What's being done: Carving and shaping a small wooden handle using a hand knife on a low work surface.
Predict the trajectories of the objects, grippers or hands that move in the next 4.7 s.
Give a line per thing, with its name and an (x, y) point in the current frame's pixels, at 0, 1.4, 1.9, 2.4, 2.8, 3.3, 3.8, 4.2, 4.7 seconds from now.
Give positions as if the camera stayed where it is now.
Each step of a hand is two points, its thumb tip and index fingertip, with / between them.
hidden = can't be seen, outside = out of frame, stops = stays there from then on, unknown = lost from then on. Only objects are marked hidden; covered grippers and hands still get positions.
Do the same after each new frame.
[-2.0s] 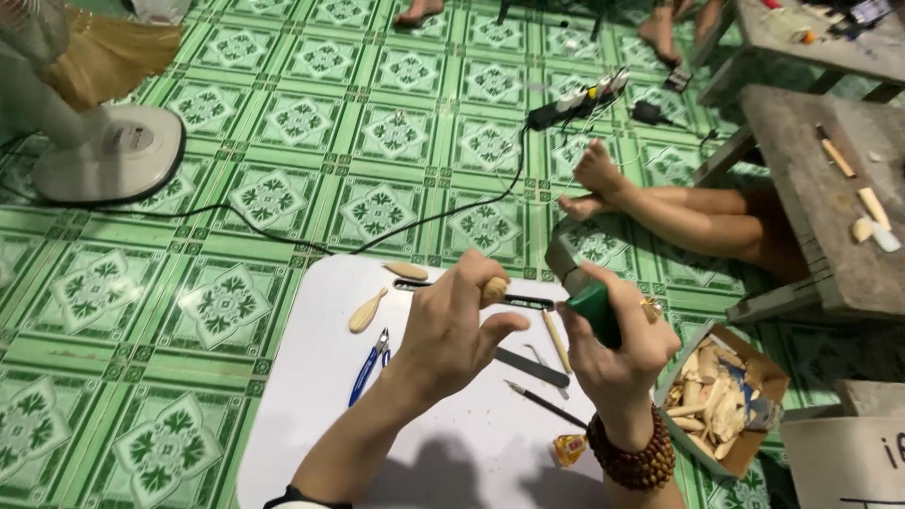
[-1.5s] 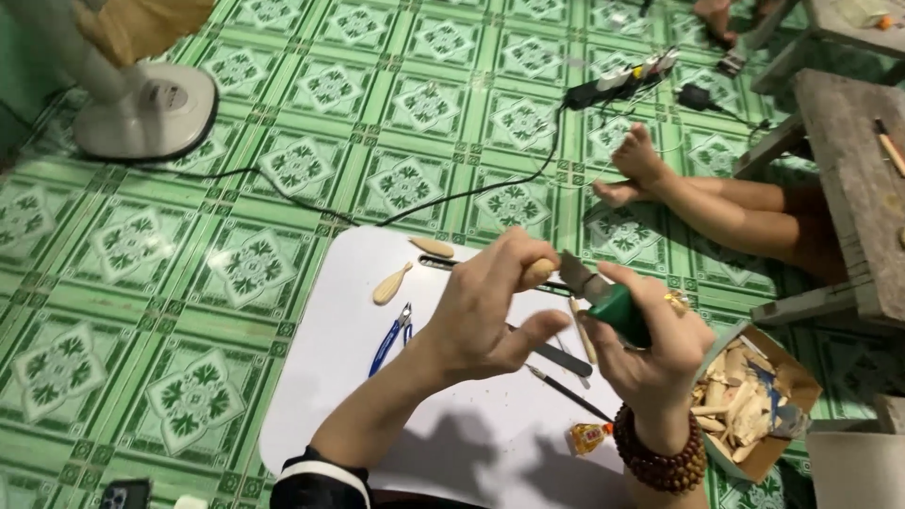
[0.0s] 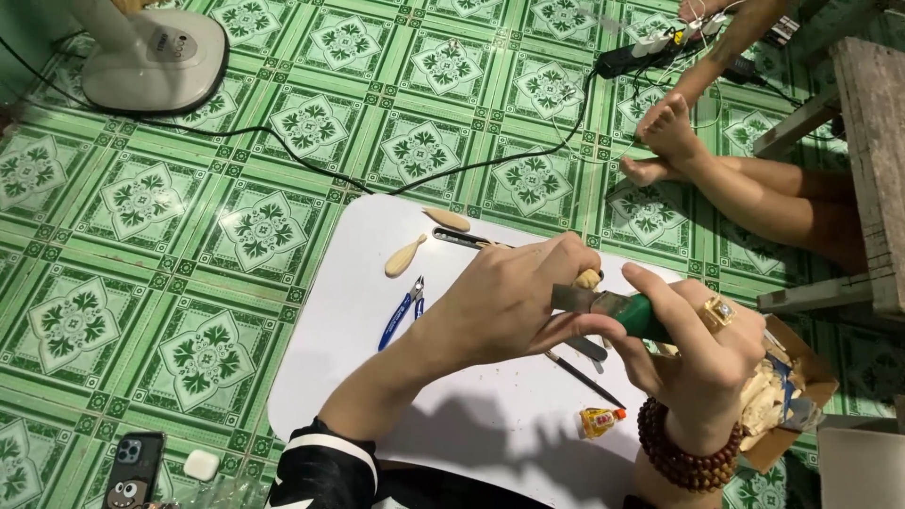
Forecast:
green-handled utility knife: (631, 312) (630, 303) (678, 286) (638, 304) (663, 289) (644, 307) (673, 281) (645, 314) (636, 311)
small carved wooden handle: (585, 280) (589, 265) (591, 278) (604, 270) (591, 288) (604, 268) (618, 314) (590, 278) (590, 276)
left hand: (611, 321)/(587, 270) (605, 319)/(592, 251) (613, 321)/(602, 259) (617, 313)/(607, 250) (618, 305)/(594, 275) (622, 311)/(611, 243) (639, 339)/(618, 299) (622, 337)/(598, 270) (614, 329)/(582, 270)
right hand: (597, 307)/(628, 266) (591, 309)/(624, 263) (642, 279)/(685, 245) (602, 303)/(637, 261) (630, 275)/(680, 245) (610, 305)/(643, 260) (641, 277)/(680, 241) (616, 329)/(635, 272) (610, 302)/(642, 265)

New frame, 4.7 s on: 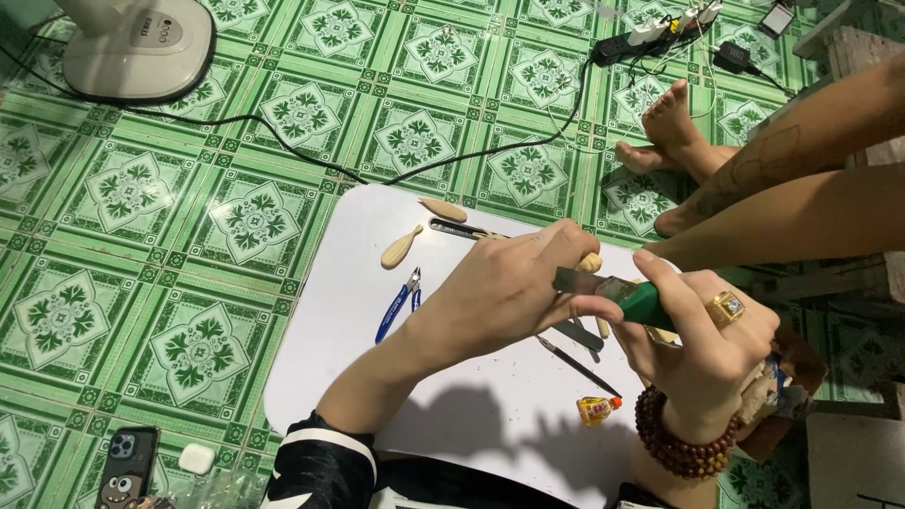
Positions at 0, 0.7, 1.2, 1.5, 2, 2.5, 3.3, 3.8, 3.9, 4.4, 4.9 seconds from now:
green-handled utility knife: (633, 298) (623, 293) (623, 291) (620, 290) (613, 289) (613, 269) (553, 279) (559, 273) (554, 278) (620, 259) (602, 281)
small carved wooden handle: (588, 263) (584, 256) (576, 252) (578, 257) (566, 252) (552, 251) (515, 267) (532, 249) (531, 250) (555, 212) (577, 230)
left hand: (612, 317)/(581, 257) (609, 298)/(590, 239) (603, 291)/(583, 234) (606, 291)/(580, 245) (599, 296)/(575, 231) (607, 271)/(580, 249) (573, 253)/(554, 261) (582, 235)/(570, 244) (574, 236)/(565, 244) (595, 267)/(590, 183) (598, 280)/(600, 212)
right hand: (608, 289)/(640, 252) (599, 298)/(630, 247) (600, 301)/(626, 247) (599, 302)/(624, 249) (588, 303)/(611, 246) (568, 283)/(579, 228) outside/(900, 286) (676, 227)/(658, 179) (616, 295)/(603, 214) (593, 283)/(607, 229) (581, 297)/(604, 242)

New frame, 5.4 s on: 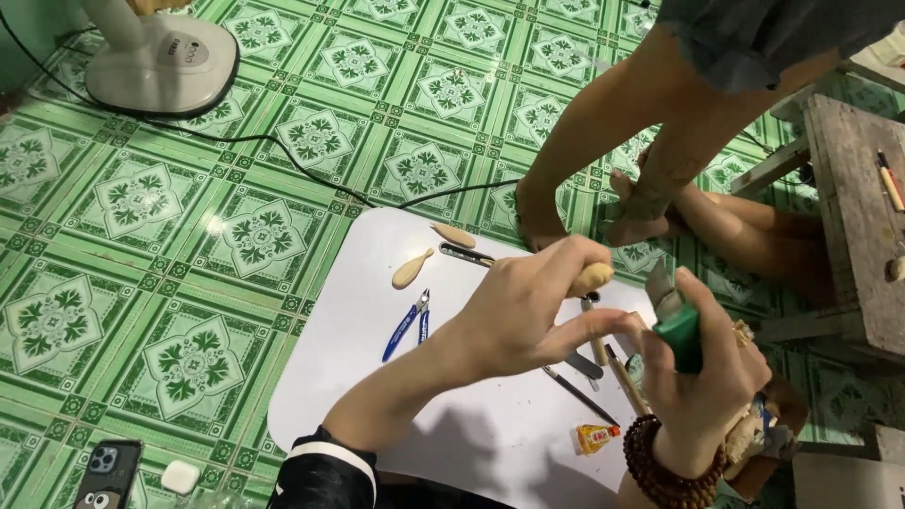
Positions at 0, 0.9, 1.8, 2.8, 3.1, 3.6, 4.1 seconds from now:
green-handled utility knife: (674, 320) (669, 313) (648, 311) (643, 327) (628, 325) (637, 326) (655, 309)
small carved wooden handle: (593, 277) (592, 269) (590, 267) (598, 280) (606, 280) (603, 282) (609, 294)
left hand: (626, 324)/(603, 266) (632, 333)/(597, 265) (632, 327)/(602, 256) (624, 331)/(621, 265) (622, 321)/(610, 270) (626, 339)/(615, 273) (640, 336)/(605, 280)
right hand: (647, 322)/(681, 279) (637, 317)/(672, 277) (620, 323)/(644, 270) (611, 338)/(644, 290) (608, 323)/(640, 284) (613, 333)/(640, 285) (630, 307)/(668, 272)

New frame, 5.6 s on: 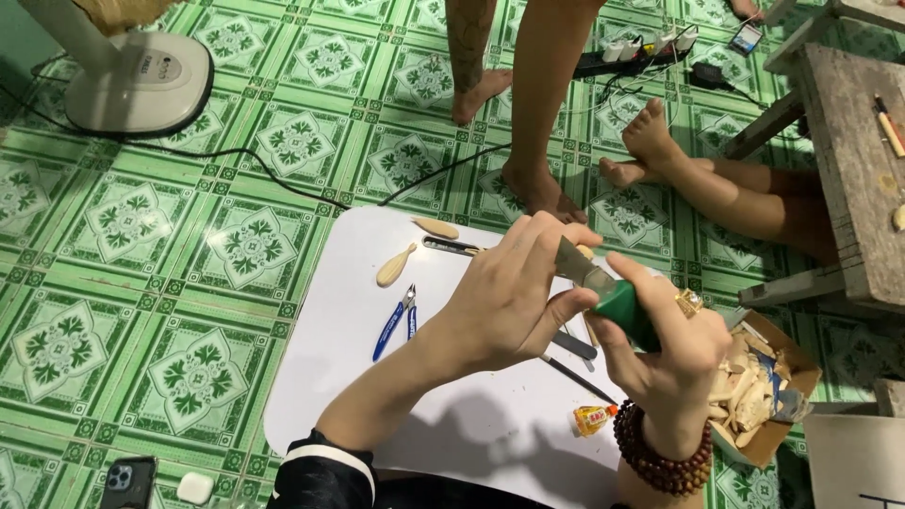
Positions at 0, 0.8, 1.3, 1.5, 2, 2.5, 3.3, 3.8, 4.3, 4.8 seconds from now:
green-handled utility knife: (614, 297) (645, 278) (627, 304) (624, 309) (630, 299) (645, 301) (671, 281) (651, 336) (755, 263) (829, 455)
small carved wooden handle: (584, 253) (583, 293) (589, 257) (582, 261) (569, 289) (570, 270) (568, 287) (573, 288) (579, 288) (585, 289)
left hand: (597, 294)/(590, 233) (595, 302)/(595, 277) (609, 310)/(599, 236) (606, 311)/(592, 247) (602, 307)/(580, 264) (585, 286)/(597, 250) (602, 307)/(577, 287) (557, 243)/(544, 277) (586, 274)/(609, 256) (608, 333)/(614, 294)
right hand: (583, 309)/(617, 261) (617, 283)/(653, 242) (596, 320)/(625, 273) (588, 321)/(620, 272) (600, 298)/(640, 258) (610, 312)/(643, 269) (646, 292)/(667, 235) (606, 349)/(638, 288) (805, 244)/(746, 199) outside

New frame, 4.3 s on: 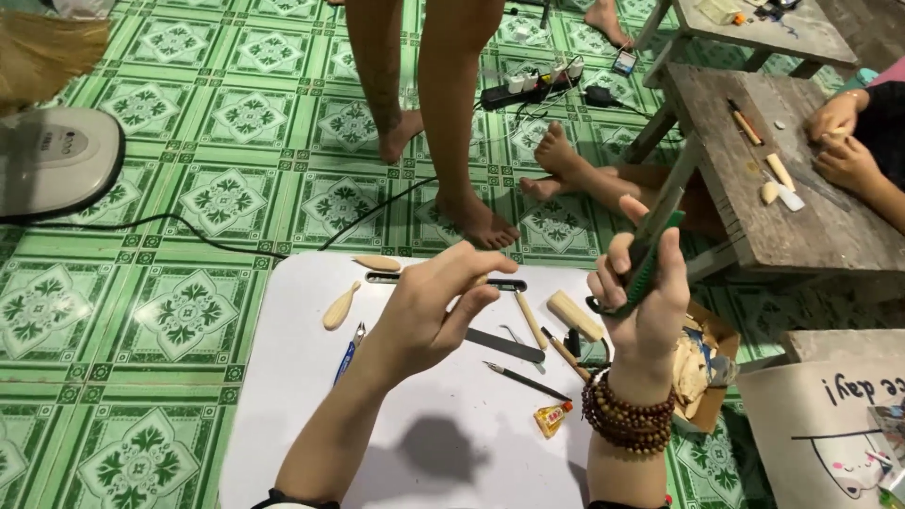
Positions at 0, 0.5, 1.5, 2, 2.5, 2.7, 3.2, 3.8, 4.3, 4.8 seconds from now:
green-handled utility knife: (645, 254) (733, 410) (557, 296) (536, 308) (533, 307) (532, 305) (546, 300) (543, 295) (562, 291) (526, 305)
small carved wooden handle: (496, 301) (500, 300) (485, 276) (502, 277) (503, 272) (503, 274) (490, 264) (488, 277) (473, 281) (489, 258)
left hand: (497, 287)/(517, 268) (524, 337)/(525, 301) (488, 292)/(512, 254) (507, 310)/(513, 253) (509, 320)/(513, 273) (513, 311)/(511, 248) (509, 326)/(501, 226) (503, 292)/(505, 255) (494, 295)/(499, 264) (498, 326)/(501, 235)
right hand: (677, 233)/(628, 201) (796, 448)/(799, 488) (531, 315)/(549, 268) (514, 313)/(535, 274) (509, 321)/(528, 277) (509, 313)/(531, 272) (523, 312)/(544, 266) (527, 294)/(552, 252) (531, 302)/(557, 261) (507, 320)/(520, 273)

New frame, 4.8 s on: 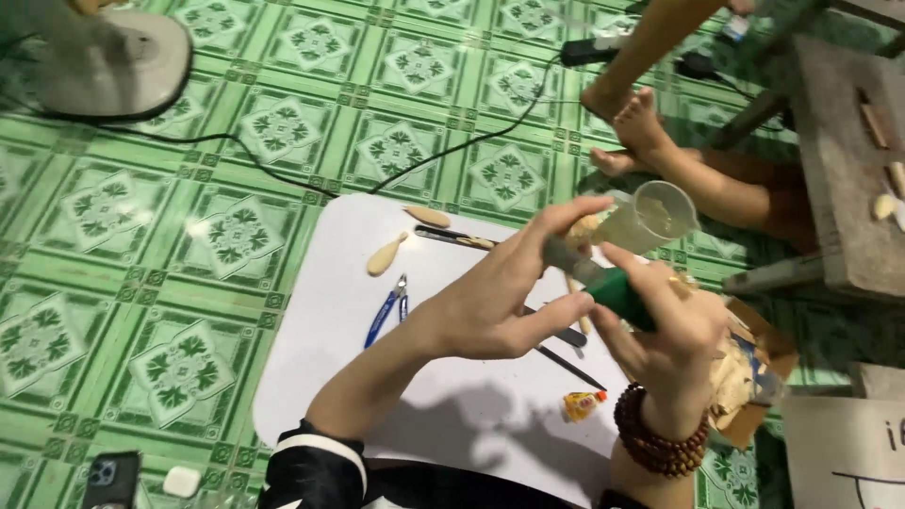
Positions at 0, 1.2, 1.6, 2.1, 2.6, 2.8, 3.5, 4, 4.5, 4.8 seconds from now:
green-handled utility knife: (605, 286) (609, 286) (611, 287) (610, 288) (607, 286) (649, 277) (651, 278) (611, 287) (612, 290) (630, 287)
small carved wooden handle: (584, 228) (595, 242) (580, 249) (589, 246) (585, 245) (573, 248) (574, 255) (587, 246) (585, 249) hidden
left hand: (580, 303)/(605, 204) (593, 295)/(615, 203) (590, 287)/(600, 238) (592, 298)/(613, 223) (591, 298)/(593, 232) (592, 287)/(585, 235) (595, 294)/(587, 244) (592, 294)/(591, 231) (592, 297)/(599, 237) (592, 290)/(586, 255)
right hand: (580, 298)/(604, 250) (582, 312)/(604, 260) (583, 292)/(617, 249) (576, 306)/(602, 258) (579, 286)/(611, 248) (618, 279)/(656, 239) (617, 275)/(658, 239) (583, 284)/(622, 248) (581, 301)/(608, 257) (602, 286)/(642, 247)

